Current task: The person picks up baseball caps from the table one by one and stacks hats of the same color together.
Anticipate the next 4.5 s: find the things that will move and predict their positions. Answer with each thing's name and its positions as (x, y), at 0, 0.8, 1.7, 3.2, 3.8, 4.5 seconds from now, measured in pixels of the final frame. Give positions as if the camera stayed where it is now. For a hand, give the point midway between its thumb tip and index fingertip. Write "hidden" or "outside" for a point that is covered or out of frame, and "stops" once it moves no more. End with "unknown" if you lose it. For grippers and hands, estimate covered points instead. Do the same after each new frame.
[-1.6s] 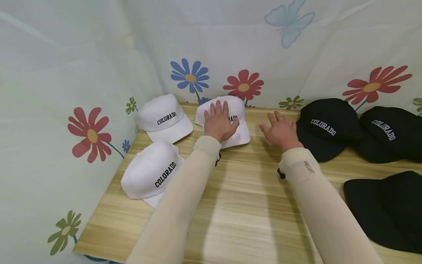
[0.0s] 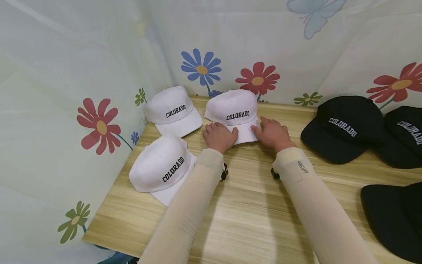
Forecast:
white Colorado baseball cap: (233, 114) (233, 114) (240, 114) (242, 136) (242, 147) (242, 155)
left hand: (227, 126) (227, 128) (231, 127) (230, 147) (229, 158) (230, 167)
right hand: (259, 122) (256, 122) (265, 121) (265, 148) (264, 159) (264, 171)

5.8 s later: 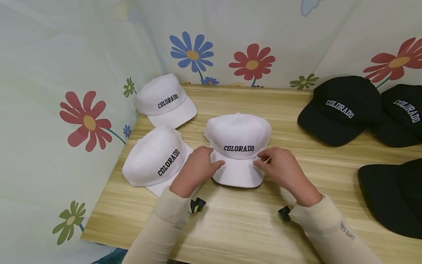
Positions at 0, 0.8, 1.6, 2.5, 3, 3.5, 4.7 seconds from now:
white Colorado baseball cap: (158, 158) (158, 158) (158, 158) (158, 158) (160, 158) (161, 153) (191, 135)
left hand: (221, 156) (200, 164) (174, 183) (163, 186) (156, 178) (157, 173) (180, 157)
right hand: (258, 159) (228, 159) (205, 159) (191, 162) (193, 157) (196, 154) (226, 147)

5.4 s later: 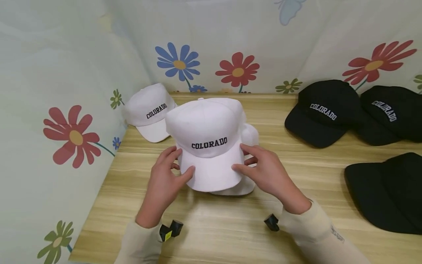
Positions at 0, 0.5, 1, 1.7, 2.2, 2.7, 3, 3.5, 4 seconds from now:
white Colorado baseball cap: (207, 142) (225, 141) (230, 145) (230, 154) (229, 155) (229, 155) (229, 147) stops
left hand: (191, 159) (206, 156) (210, 157) (212, 167) (211, 167) (211, 166) (203, 159) (189, 149) (174, 144)
right hand: (239, 156) (254, 157) (256, 160) (254, 170) (253, 172) (254, 171) (251, 169) (228, 164) (201, 155)

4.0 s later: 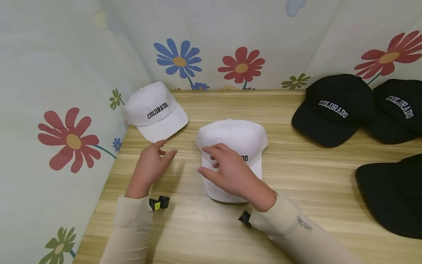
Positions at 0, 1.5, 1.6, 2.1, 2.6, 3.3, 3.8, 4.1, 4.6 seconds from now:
left hand: (175, 145) (157, 132) (157, 131) (153, 130) (151, 131) (154, 129) (146, 129) (148, 133) (143, 133)
right hand: (204, 158) (177, 136) (176, 136) (173, 131) (175, 126) (176, 123) (179, 122) stops

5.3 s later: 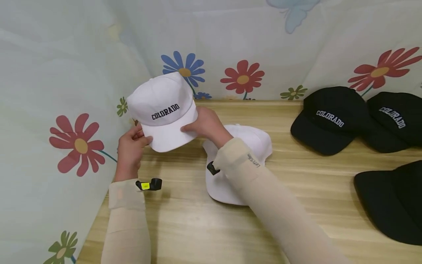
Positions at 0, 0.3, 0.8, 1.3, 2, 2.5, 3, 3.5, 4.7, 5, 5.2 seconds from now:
white Colorado baseball cap: (163, 111) (170, 112) (188, 115) (205, 120) (225, 131) (235, 141) (239, 153) (238, 159) (232, 163) stops
left hand: (152, 131) (157, 131) (169, 130) (182, 133) (199, 141) (208, 150) (213, 157) (213, 162) (211, 171) stops
right hand: (190, 124) (200, 124) (220, 127) (238, 133) (258, 146) (266, 156) (268, 167) (264, 175) (260, 175) stops

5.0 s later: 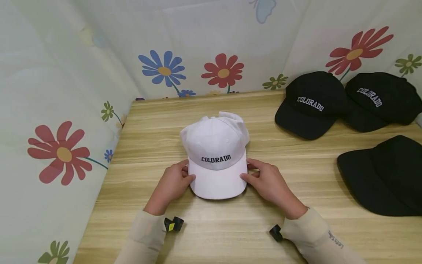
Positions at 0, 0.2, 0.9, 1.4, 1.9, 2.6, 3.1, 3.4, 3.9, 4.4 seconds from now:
left hand: (197, 167) (196, 167) (210, 173) (231, 171) (257, 166) (278, 147) (287, 132) (290, 127) (292, 119) (295, 113)
right hand: (246, 166) (246, 166) (264, 163) (281, 157) (302, 149) (316, 137) (319, 133) (319, 132) (322, 129) (323, 125)

